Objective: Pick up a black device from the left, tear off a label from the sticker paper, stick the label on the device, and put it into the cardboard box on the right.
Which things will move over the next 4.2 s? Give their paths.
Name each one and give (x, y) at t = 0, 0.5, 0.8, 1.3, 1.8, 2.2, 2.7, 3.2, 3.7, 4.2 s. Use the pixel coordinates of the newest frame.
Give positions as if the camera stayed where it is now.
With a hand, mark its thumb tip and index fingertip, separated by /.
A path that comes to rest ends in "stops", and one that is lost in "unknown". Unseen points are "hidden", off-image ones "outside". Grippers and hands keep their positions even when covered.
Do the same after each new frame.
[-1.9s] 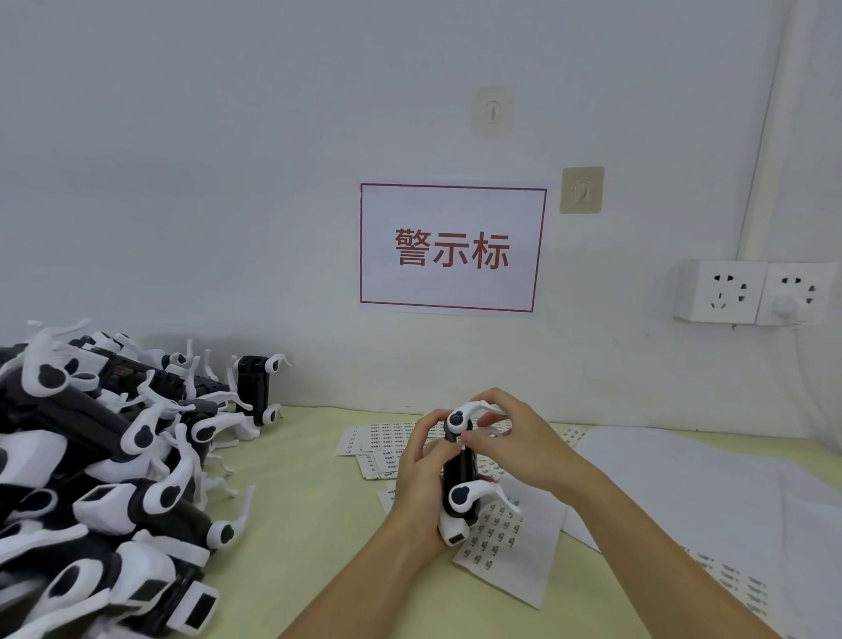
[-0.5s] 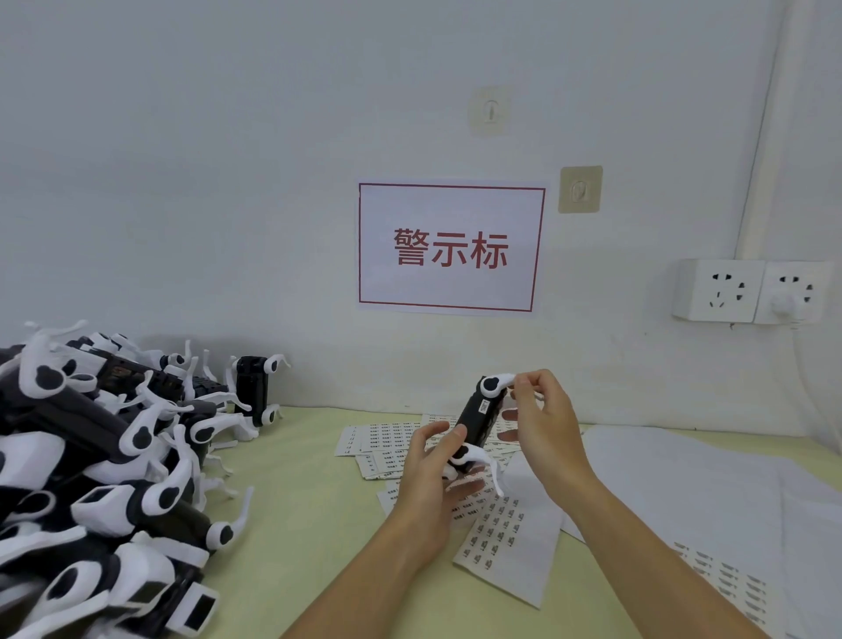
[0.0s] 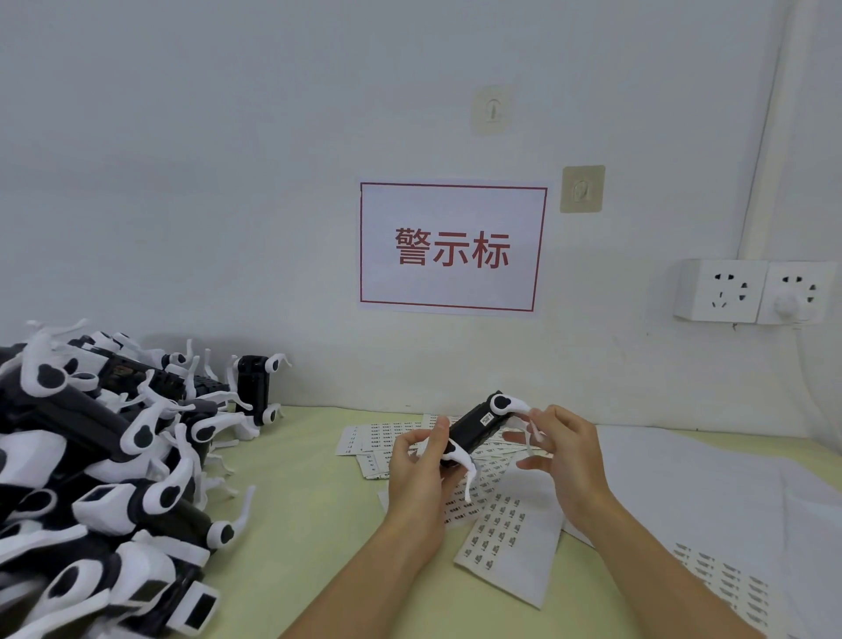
black and white robot dog device: (475, 427) (478, 427) (496, 434) (594, 446) outside outside outside hidden hidden hidden
white sticker sheet: (513, 535) (513, 535) (513, 535) (513, 535) (513, 535) (513, 535) (513, 535) (513, 535) (470, 507) (518, 485)
left hand: (444, 419)/(439, 437) (464, 438)/(443, 430) (480, 447)/(466, 429) (539, 444)/(532, 407) (758, 516)/(782, 502) outside (803, 475)/(767, 474) (465, 492)/(492, 459) (463, 478)/(466, 497) (372, 382)/(344, 347)
right hand: (525, 412)/(544, 442) (531, 417)/(536, 438) (514, 401)/(500, 396) (620, 420)/(613, 449) outside outside outside outside/(841, 404) (458, 474)/(454, 437) (456, 488)/(450, 474)

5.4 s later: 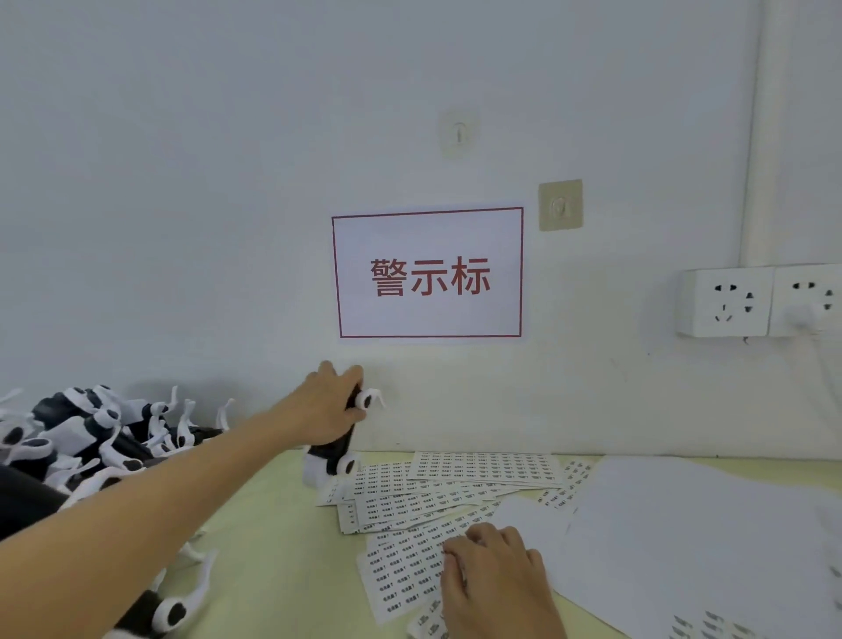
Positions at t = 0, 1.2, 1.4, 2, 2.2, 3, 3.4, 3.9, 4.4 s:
black and white robot dog device: (337, 436) (340, 503) stops
white sticker sheet: (493, 560) (416, 626) (452, 594) (452, 597) (452, 592) (445, 545) (464, 549) (472, 570) (471, 575)
left hand: (362, 408)/(355, 392) (453, 517)/(476, 488) (472, 566)/(456, 541) (481, 555)/(466, 522) (468, 524)/(449, 504) (443, 491)/(421, 483) (463, 515)/(468, 512) (467, 513)/(473, 516) (458, 513)/(462, 522)
right hand: (439, 545)/(433, 536) (498, 547)/(462, 510) (515, 551)/(490, 499) (503, 536)/(491, 491) (500, 527)/(499, 476) (472, 528)/(455, 532) (472, 520)/(461, 528) (476, 525)/(469, 548) (464, 530)/(460, 552)

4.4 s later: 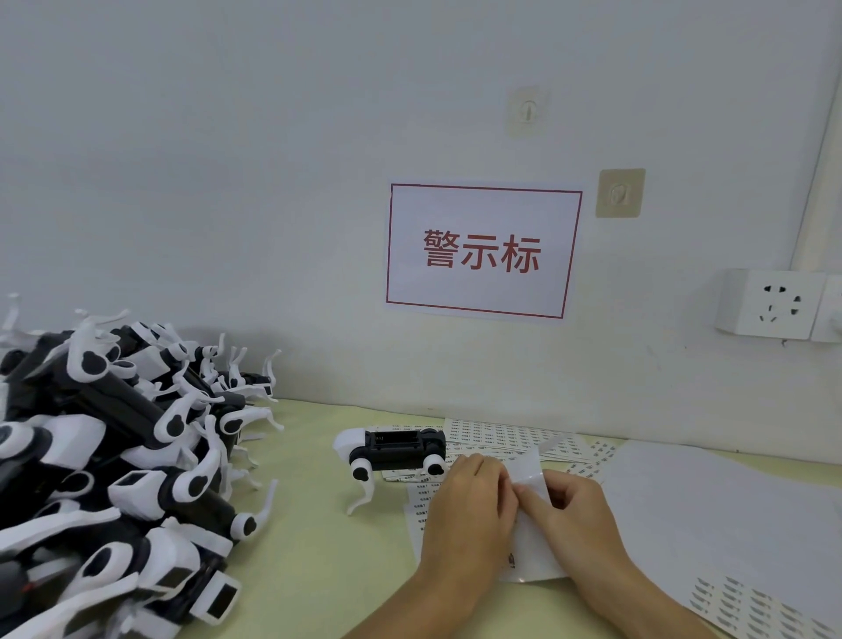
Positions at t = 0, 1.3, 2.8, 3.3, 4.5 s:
black and white robot dog device: (396, 449) (396, 449) (396, 449) (396, 449) (431, 436)
white sticker sheet: (524, 519) (518, 508) (509, 531) stops
small white warning label: hidden (482, 464) (498, 466) (506, 476) (511, 474)
left hand: (504, 469)/(506, 478) (494, 453)/(504, 470) (488, 465)/(498, 472) (500, 471)/(508, 485) (455, 439)/(439, 401)
right hand: (509, 485)/(505, 503) (524, 488)/(537, 448) (520, 493)/(505, 472) (509, 481)/(506, 484) (513, 476)/(511, 480)

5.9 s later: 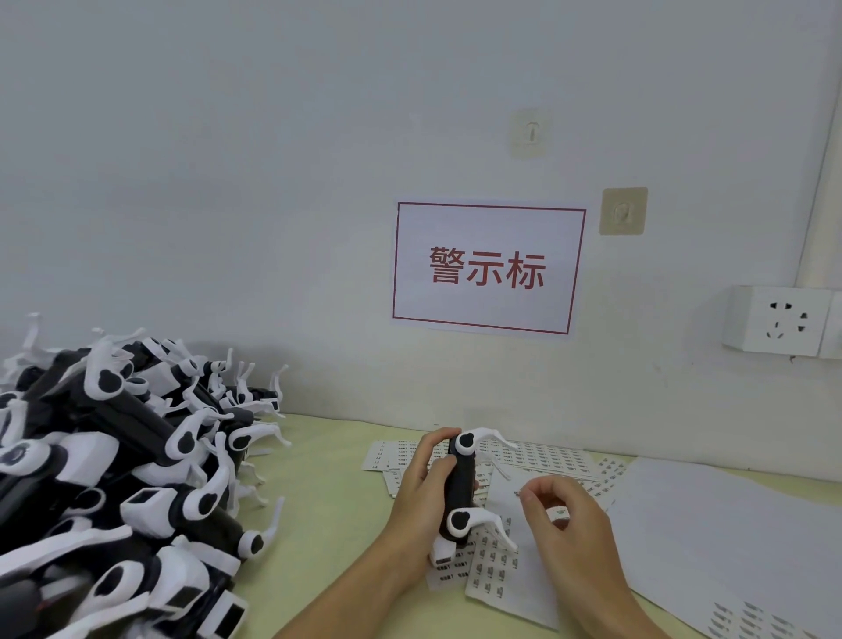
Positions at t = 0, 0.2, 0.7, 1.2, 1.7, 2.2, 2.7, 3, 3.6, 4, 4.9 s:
small white warning label: (517, 494) (509, 484) (479, 461) (472, 468) (471, 466) (472, 468) (471, 468) (470, 469) (472, 466) (471, 467) (457, 463)
left hand: (453, 461)/(467, 435) (454, 473)/(466, 433) (464, 481)/(470, 430) (468, 481)/(472, 429) (468, 479)/(474, 432) (466, 481)/(472, 432) (469, 476)/(472, 430) (470, 476)/(471, 429) (471, 480)/(472, 430) (472, 481)/(471, 429) (459, 456)/(459, 434)
right hand: (523, 496)/(517, 501) (512, 491)/(508, 492) (475, 461)/(479, 465) (471, 458)/(471, 470) (471, 455)/(466, 465) (473, 452)/(466, 464) (468, 453)/(462, 458) (464, 455)/(461, 455) (464, 450)/(463, 447) (462, 449)/(478, 445) (470, 449)/(472, 436)

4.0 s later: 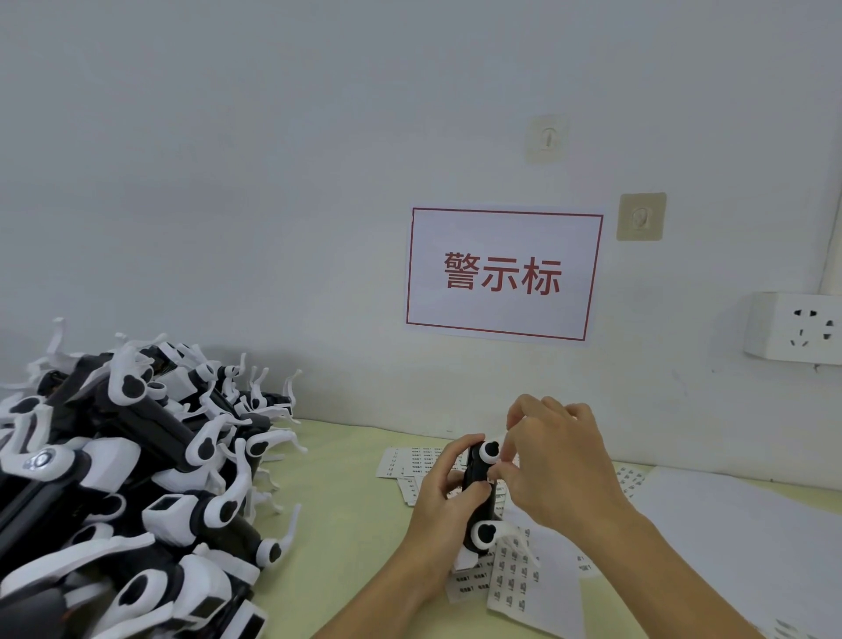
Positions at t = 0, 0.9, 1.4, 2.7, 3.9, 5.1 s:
black and white robot dog device: (480, 498) (468, 494) (470, 495) (493, 443) (498, 467) hidden
small white warning label: (489, 476) (475, 472) (475, 471) (507, 430) hidden hidden
left hand: (491, 490)/(489, 437) (478, 464)/(476, 442) (479, 484)/(475, 440) (483, 463)/(469, 452) (467, 461)/(463, 444) unknown
right hand: (481, 457)/(497, 454) (489, 457)/(491, 444) (492, 455)/(490, 442) (551, 407)/(529, 390) (516, 470)/(501, 459) unknown

